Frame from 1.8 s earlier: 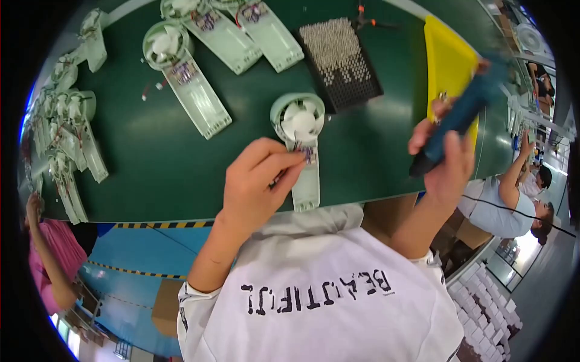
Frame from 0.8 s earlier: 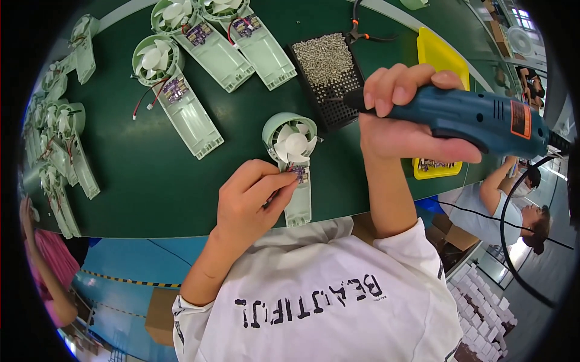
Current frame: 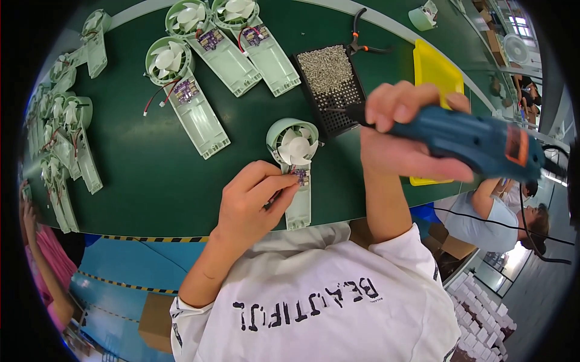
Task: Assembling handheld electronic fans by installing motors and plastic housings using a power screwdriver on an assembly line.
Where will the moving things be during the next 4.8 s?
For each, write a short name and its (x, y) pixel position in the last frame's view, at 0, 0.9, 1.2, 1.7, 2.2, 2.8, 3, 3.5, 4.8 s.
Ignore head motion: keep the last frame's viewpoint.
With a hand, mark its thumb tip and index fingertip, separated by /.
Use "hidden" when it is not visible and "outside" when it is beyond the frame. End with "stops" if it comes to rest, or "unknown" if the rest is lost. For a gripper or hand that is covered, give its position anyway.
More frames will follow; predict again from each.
blue electric screwdriver: (453, 138) (388, 279) (391, 282) (394, 145) stops
pale green handheld fan: (296, 168) (298, 166) (302, 166) (295, 168) (294, 164) (295, 165) (292, 164) (303, 177) (96, 112)
left hand: (292, 184)/(293, 178) (294, 185)/(294, 179) (294, 183)/(295, 177) (293, 185)/(295, 176) (294, 184)/(295, 174) (292, 180)/(292, 171) (292, 175)/(290, 168) (297, 194)/(295, 188) (127, 110)/(122, 100)
right hand: (467, 209)/(460, 98) (372, 316)/(381, 250) (374, 311)/(385, 244) (382, 155)/(401, 140) (310, 178)/(315, 169) (315, 172)/(316, 166) (370, 73)/(376, 49) (297, 206)/(292, 190) (163, 163)/(162, 139)

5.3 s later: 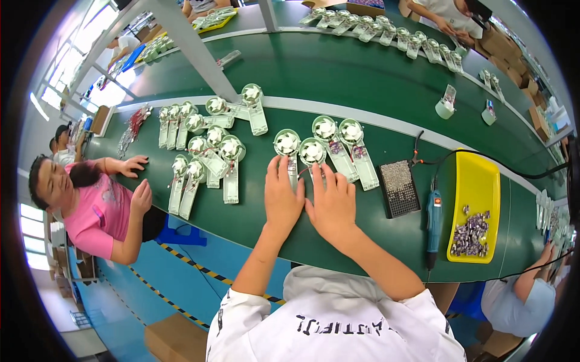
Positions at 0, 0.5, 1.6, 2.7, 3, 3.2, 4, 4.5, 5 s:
pale green handheld fan: (288, 158) (290, 163) (137, 147) (128, 170) stops
pale green handheld fan: (317, 166) (318, 163) (154, 144) stops
pale green handheld fan: (335, 148) (335, 148) (335, 148) (332, 149) (330, 149) (324, 147) (310, 137) (205, 148) (152, 181)
pale green handheld fan: (359, 153) (359, 153) (359, 153) (356, 152) (351, 152) (351, 153) (356, 147) (249, 111) (170, 165)
left hand: (299, 180)/(285, 158) (303, 178)/(296, 159) (153, 146)/(150, 142) (336, 164)/(336, 144) (340, 168)/(327, 147) (339, 171)/(323, 149) (325, 157)/(312, 132) (234, 171)/(212, 148) (166, 191)/(154, 180)
right hand: (312, 198)/(318, 165) (316, 187)/(312, 164) (155, 156)/(155, 148) (349, 174)/(351, 152) (343, 178)/(346, 155) (345, 181)/(348, 158) (355, 164)/(353, 144) (254, 136)/(244, 113) (166, 189)/(167, 167)

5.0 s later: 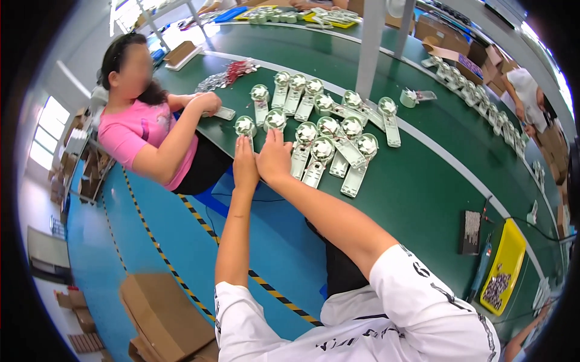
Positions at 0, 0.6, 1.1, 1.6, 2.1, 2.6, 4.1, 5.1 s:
pale green handheld fan: (359, 164) (359, 164) (352, 159) (384, 194) (403, 186) (408, 201) (443, 248) (447, 244)
pale green handheld fan: (346, 142) (346, 142) (340, 143) (362, 176) (386, 212) stops
pale green handheld fan: (317, 163) (317, 163) (317, 163) (317, 163) (306, 166) (349, 185) (366, 196) (366, 196)
pale green handheld fan: (302, 148) (302, 148) (302, 148) (302, 148) (297, 144) (341, 160) (353, 168) (353, 168)
pale green handheld fan: (341, 142) (341, 142) (326, 135) (375, 155) (385, 163) stops
small purple circuit board: hidden hidden hidden hidden hidden hidden (446, 268) (438, 255)
left hand: (253, 153)/(245, 136) (259, 144)/(251, 125) (350, 156)/(341, 143) (371, 197)/(368, 188) (322, 171)/(297, 141) (346, 192)/(348, 163) (429, 250)/(430, 246) (430, 248)/(432, 243)
right hand: (259, 151)/(270, 130) (271, 173)/(274, 145) (347, 160)/(343, 166) (382, 205)/(379, 200) (403, 196)/(401, 190) (405, 212)/(403, 206) (447, 274)/(444, 266) (437, 263)/(443, 248)

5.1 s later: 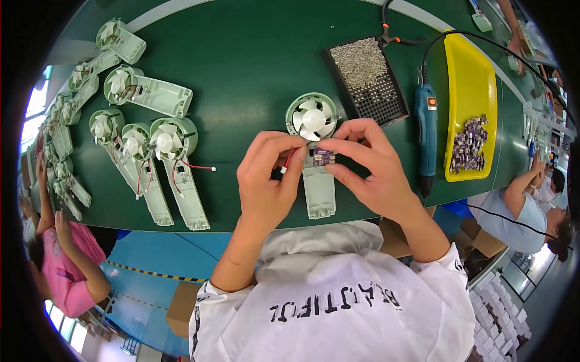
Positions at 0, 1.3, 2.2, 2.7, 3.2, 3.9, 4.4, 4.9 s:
blue electric screwdriver: (428, 134) (427, 123) (477, 139) (474, 146) (436, 245) (403, 277) (477, 186) (466, 174)
pale green handheld fan: (316, 152) (318, 152) (317, 150) (316, 150) (317, 151) (318, 150) (308, 153) (89, 191)
small purple circuit board: (323, 157) (319, 157) (317, 162) (315, 161) (322, 158) (325, 155) (312, 156) (92, 187)
left hand: (302, 151)/(300, 144) (310, 167)/(311, 160) (308, 172)/(308, 164) (308, 171)/(308, 163) (312, 167)/(311, 160) (318, 163)/(315, 157) (305, 157)/(304, 150) (93, 186)/(88, 180)
right hand: (333, 167)/(325, 144) (419, 133)/(442, 115) (504, 226)/(547, 126) (496, 277)/(565, 178) (419, 318)/(521, 232) (377, 308)/(485, 261) (493, 222)/(505, 157) (486, 200)/(488, 145)

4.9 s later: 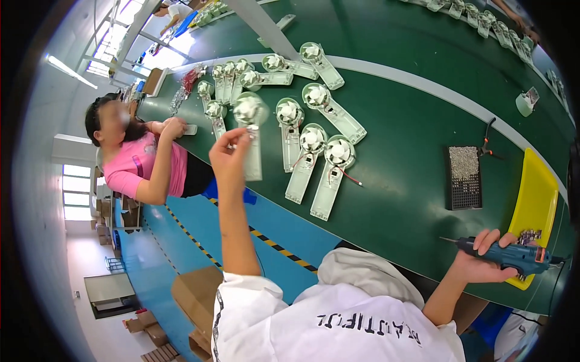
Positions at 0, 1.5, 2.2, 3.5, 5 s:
blue electric screwdriver: (506, 253) (488, 226) (488, 226) (488, 226) (506, 228)
pale green handheld fan: (250, 136) (240, 122) stops
pale green handheld fan: (333, 175) (337, 174) (402, 200) (407, 199) (402, 201)
small purple circuit board: hidden hidden (530, 246) (410, 206) (404, 206)
left hand: (252, 136)/(249, 131) (335, 181)/(339, 178) (389, 218)/(407, 213) (396, 197)/(400, 192) (396, 210)/(399, 201)
right hand: (515, 275)/(527, 237) (501, 235)/(513, 228) (534, 245)/(533, 237) (414, 217)/(419, 198) (512, 234)/(506, 224)

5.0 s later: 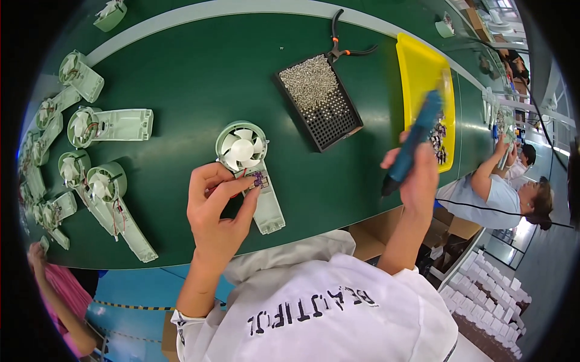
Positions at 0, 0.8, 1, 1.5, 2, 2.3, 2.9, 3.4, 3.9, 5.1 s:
blue electric screwdriver: (414, 140) (440, 124) (438, 125) (448, 196) (362, 276) (346, 281) (461, 254) (419, 172) (410, 161) (364, 123)
pale green handheld fan: (253, 176) (251, 174) (252, 175) (251, 176) (250, 177) (247, 178) (250, 181) (243, 179) (87, 234) (70, 257)
small purple circuit board: (259, 180) (256, 180) (255, 180) (258, 179) (264, 176) (264, 176) (258, 174) (243, 175) (85, 230) hidden
left hand: (253, 189)/(248, 180) (250, 192)/(245, 180) (250, 191)/(245, 179) (253, 193)/(247, 180) (259, 189)/(251, 178) (261, 187)/(254, 177) (253, 182)/(249, 173) (242, 186)/(235, 171) (96, 242)/(83, 234) (114, 210)/(110, 199)
right hand: (423, 143)/(408, 129) (441, 185)/(431, 65) (436, 185)/(431, 66) (464, 274)/(514, 158) (362, 324)/(403, 253) (341, 321)/(379, 256) (463, 269)/(488, 196) (439, 181)/(419, 137) (428, 165)/(408, 127) (352, 142)/(381, 119)

